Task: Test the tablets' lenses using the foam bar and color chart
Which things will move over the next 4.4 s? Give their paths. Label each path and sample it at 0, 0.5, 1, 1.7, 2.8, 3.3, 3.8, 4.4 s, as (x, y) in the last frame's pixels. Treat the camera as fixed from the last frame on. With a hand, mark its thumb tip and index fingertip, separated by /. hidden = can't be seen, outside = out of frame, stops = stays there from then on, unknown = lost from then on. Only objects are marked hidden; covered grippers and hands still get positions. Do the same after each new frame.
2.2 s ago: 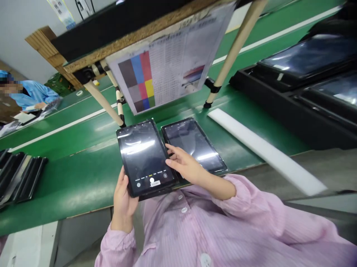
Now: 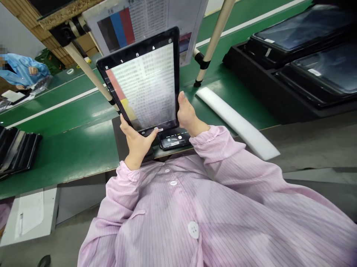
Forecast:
black tablet: (143, 85) (142, 86) (143, 101) (137, 131) (122, 144) stops
black tablet: (175, 139) (175, 139) (175, 139) (175, 139) (182, 116) (176, 101) (150, 86) (150, 89)
left hand: (156, 129)/(120, 113) (156, 130)/(119, 115) (122, 127)/(120, 117) (115, 139)/(115, 134) (173, 131)/(161, 121) (164, 129)/(137, 116) (161, 129)/(118, 114) (162, 130)/(120, 117)

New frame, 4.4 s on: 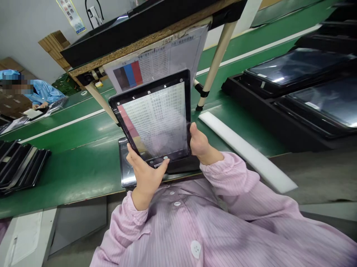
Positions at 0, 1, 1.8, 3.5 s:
black tablet: (126, 167) (126, 167) (126, 167) (139, 158)
black tablet: (155, 121) (174, 136) (177, 144) (185, 143)
left hand: (166, 157)/(126, 144) (149, 147)/(145, 138) (140, 163)/(142, 156) (120, 166)/(120, 160)
right hand: (192, 122)/(167, 127) (205, 115)/(195, 93) (180, 145)/(175, 143) (189, 136)/(191, 138)

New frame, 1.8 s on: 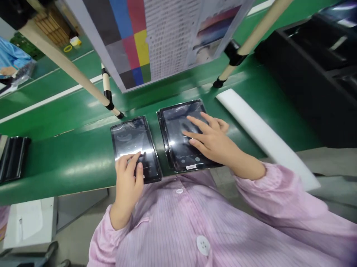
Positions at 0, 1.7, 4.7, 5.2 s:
black tablet: (134, 148) (137, 150) (348, 108) (317, 93)
black tablet: (187, 136) (198, 134) (322, 145) (306, 143)
left hand: (139, 163)/(141, 152) (115, 161)/(114, 153) (281, 144)/(252, 99) (275, 102)/(254, 98)
right hand: (192, 137)/(184, 133) (205, 125)/(207, 128) (347, 152)/(307, 139) unknown

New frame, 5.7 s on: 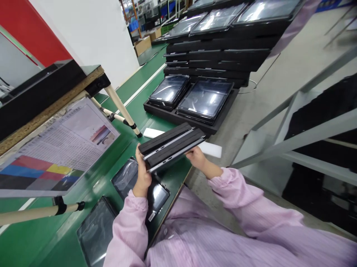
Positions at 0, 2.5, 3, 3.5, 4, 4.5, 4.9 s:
black tablet: (169, 143) (171, 86) hidden hidden hidden hidden hidden
black tablet: (176, 154) (170, 72) hidden hidden hidden hidden hidden
left hand: (153, 169)/(143, 146) (120, 245)/(119, 230) (124, 263)/(126, 249) (150, 259)/(131, 232) (148, 260)/(134, 238) (108, 201)/(102, 197) (108, 222)/(103, 213)
right hand: (186, 154)/(183, 154) (174, 70)/(173, 75) unknown

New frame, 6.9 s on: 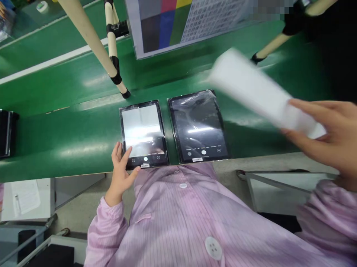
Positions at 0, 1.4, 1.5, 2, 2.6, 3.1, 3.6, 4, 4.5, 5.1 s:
black tablet: (143, 134) (143, 134) (143, 134) (143, 134) (143, 134) (141, 135) (140, 136) (147, 138) (220, 69) (213, 60)
white foam bar: hidden (286, 135) (289, 137) (291, 140) (297, 124) stops
left hand: (139, 166)/(131, 148) (200, 163)/(206, 154) (201, 162)/(207, 154) (177, 172)/(179, 163) (156, 170)/(157, 160) (139, 166)/(117, 145) (118, 149)/(121, 150) (128, 154)/(123, 141) (166, 139)/(151, 108) (194, 135)/(140, 107)

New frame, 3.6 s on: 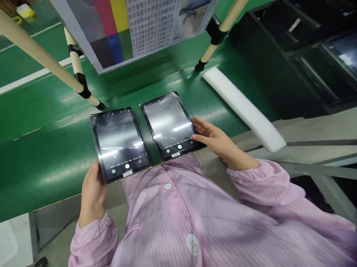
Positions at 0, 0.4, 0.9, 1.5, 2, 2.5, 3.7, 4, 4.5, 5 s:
black tablet: (120, 144) (124, 145) (159, 78) (151, 72) (146, 72) (161, 125) (107, 201) stops
left hand: (98, 161)/(103, 162) (106, 164)/(102, 153) (126, 143)/(113, 117) (160, 134)/(100, 118) (163, 136)/(100, 120) (110, 145)/(98, 125) (169, 153)/(158, 136) (173, 147)/(156, 131) (185, 152)/(168, 128) (150, 153)/(137, 138)
right hand: (192, 135)/(192, 116) (166, 144)/(158, 126) (226, 81)/(184, 78) (210, 77)/(174, 88) (210, 81)/(174, 90) (249, 88)/(221, 4) (188, 112)/(183, 113) (186, 114)/(180, 114) (184, 120)/(180, 106) (184, 125)/(184, 98)

